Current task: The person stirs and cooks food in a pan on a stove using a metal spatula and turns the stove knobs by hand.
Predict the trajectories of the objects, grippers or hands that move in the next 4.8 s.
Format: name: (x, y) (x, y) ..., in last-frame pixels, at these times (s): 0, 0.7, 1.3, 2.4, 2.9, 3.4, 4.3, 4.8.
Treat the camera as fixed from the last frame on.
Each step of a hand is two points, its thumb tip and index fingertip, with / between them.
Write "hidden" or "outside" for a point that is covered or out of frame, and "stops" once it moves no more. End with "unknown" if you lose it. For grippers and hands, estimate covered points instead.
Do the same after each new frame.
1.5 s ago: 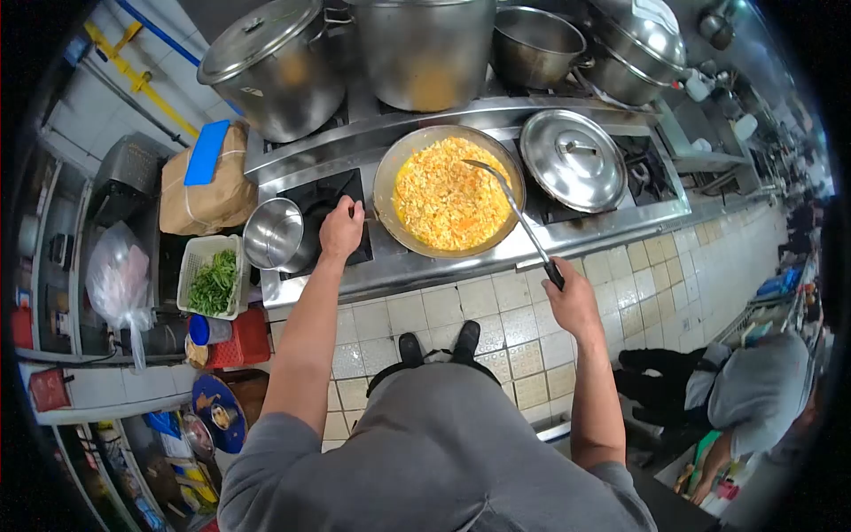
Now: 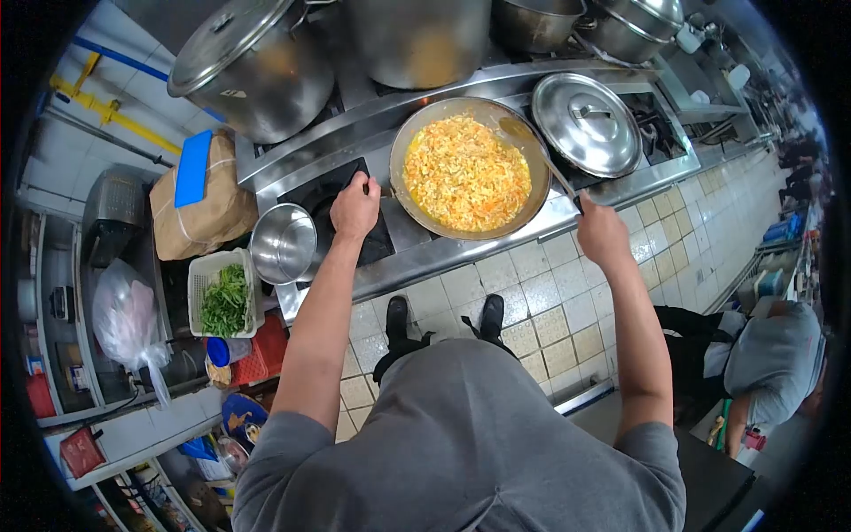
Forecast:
metal spatula with black handle: (549, 166) (555, 204) (553, 190) (553, 191) (501, 201) (546, 194) (539, 200) (562, 167)
left hand: (374, 178)/(366, 185) (379, 181)/(372, 186) (377, 182)/(368, 188) (379, 182)/(369, 189) (380, 183)/(371, 190) (380, 184)/(371, 189) (356, 186)/(353, 190) (382, 188)/(364, 189)
right hand: (579, 219)/(583, 202) (576, 252)/(570, 258) (578, 236)/(581, 213) (591, 251)/(590, 220) (547, 255)/(544, 231) (578, 234)/(579, 220) (571, 249)/(567, 227) (593, 210)/(590, 183)

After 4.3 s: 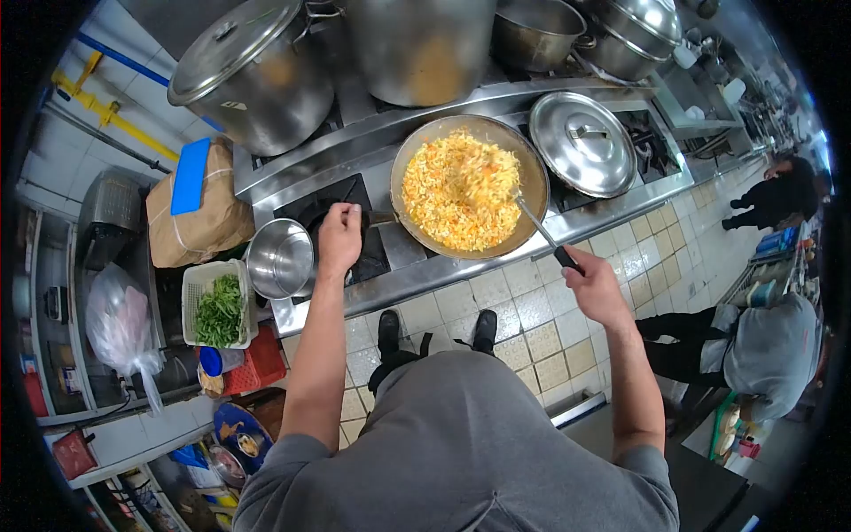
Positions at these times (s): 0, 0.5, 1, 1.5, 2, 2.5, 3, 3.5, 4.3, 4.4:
metal spatula with black handle: (536, 223) (559, 191) (510, 213) (544, 208) (536, 200) (527, 219) (542, 221) (508, 217) (502, 223) (518, 223)
left hand: (355, 205)/(352, 209) (381, 208)/(363, 208) (376, 213)/(360, 211) (373, 228)/(363, 207) (374, 228)/(364, 208) (375, 227)/(367, 210) (376, 231)/(365, 213) (377, 231)/(366, 212) (366, 226)/(361, 202) (365, 228)/(360, 205)
right hand: (566, 272)/(563, 250) (589, 233)/(586, 207) (541, 240)/(531, 231) (587, 256)/(579, 232) (608, 250)/(601, 222) (579, 254)/(565, 230) (586, 265)/(580, 239) (570, 261)/(555, 235) (558, 268)/(541, 244) (569, 274)/(560, 252)

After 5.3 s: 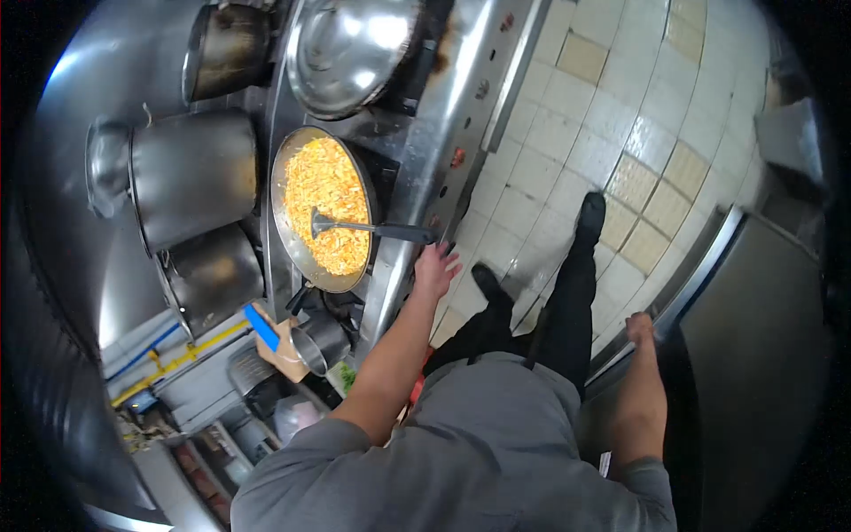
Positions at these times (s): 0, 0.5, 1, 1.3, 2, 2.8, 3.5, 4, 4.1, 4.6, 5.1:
large frying pan with yellow food: (323, 210) (323, 210) (323, 210) (323, 210) (323, 210) (323, 210) (323, 210) (323, 210) (323, 210) (323, 216) (312, 228)
metal spatula with black handle: (370, 227) (370, 227) (370, 227) (370, 227) (370, 227) (370, 227) (370, 227) (370, 227) (370, 227) (370, 227) (321, 262)
left hand: (433, 236)/(444, 242) (425, 223)/(434, 234) (425, 220)/(434, 233) (426, 220)/(434, 234) (419, 229)/(435, 232) (421, 227)/(434, 233) (422, 228)/(435, 234) (439, 236)/(444, 246) (449, 266)/(447, 272) (280, 319)/(272, 316) (313, 321)/(309, 323)
right hand: (626, 309)/(627, 305) (628, 299)/(626, 298) (625, 299)/(624, 299) (626, 298)/(625, 297) (628, 302)/(625, 302) (626, 304)/(624, 304) (629, 300)/(627, 299) (639, 290)/(636, 290) (646, 277)/(643, 276) (435, 259)/(407, 224) (351, 325)/(337, 294)

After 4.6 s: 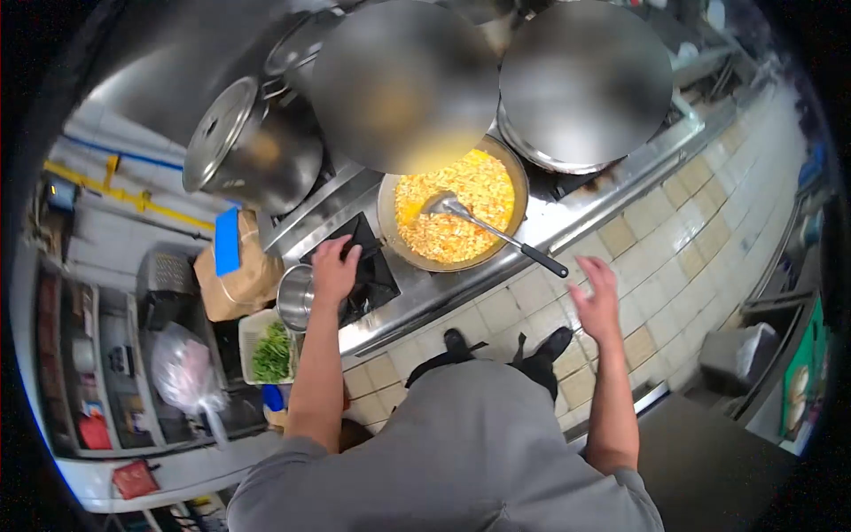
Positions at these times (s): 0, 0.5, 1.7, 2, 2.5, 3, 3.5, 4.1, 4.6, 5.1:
metal spatula with black handle: (495, 231) (459, 235) (487, 230) (473, 234) (486, 233) (497, 224) (497, 224) (482, 229) (512, 233) (512, 233)
left hand: (356, 247)/(345, 239) (391, 273)/(377, 272) (408, 271)/(392, 273) (411, 272)/(396, 275) (414, 272)/(399, 273) (412, 273)/(396, 275) (410, 270)/(394, 273) (413, 295)/(392, 277) (388, 286)/(385, 283) unknown
right hand: (573, 286)/(582, 257) (503, 292)/(502, 264) (546, 286)/(529, 250) (521, 282)/(506, 254) (531, 277)/(531, 243) (545, 511)/(665, 484) (495, 283)/(494, 262) (534, 281)/(526, 253) (583, 262)/(584, 230) (626, 439)/(626, 442)

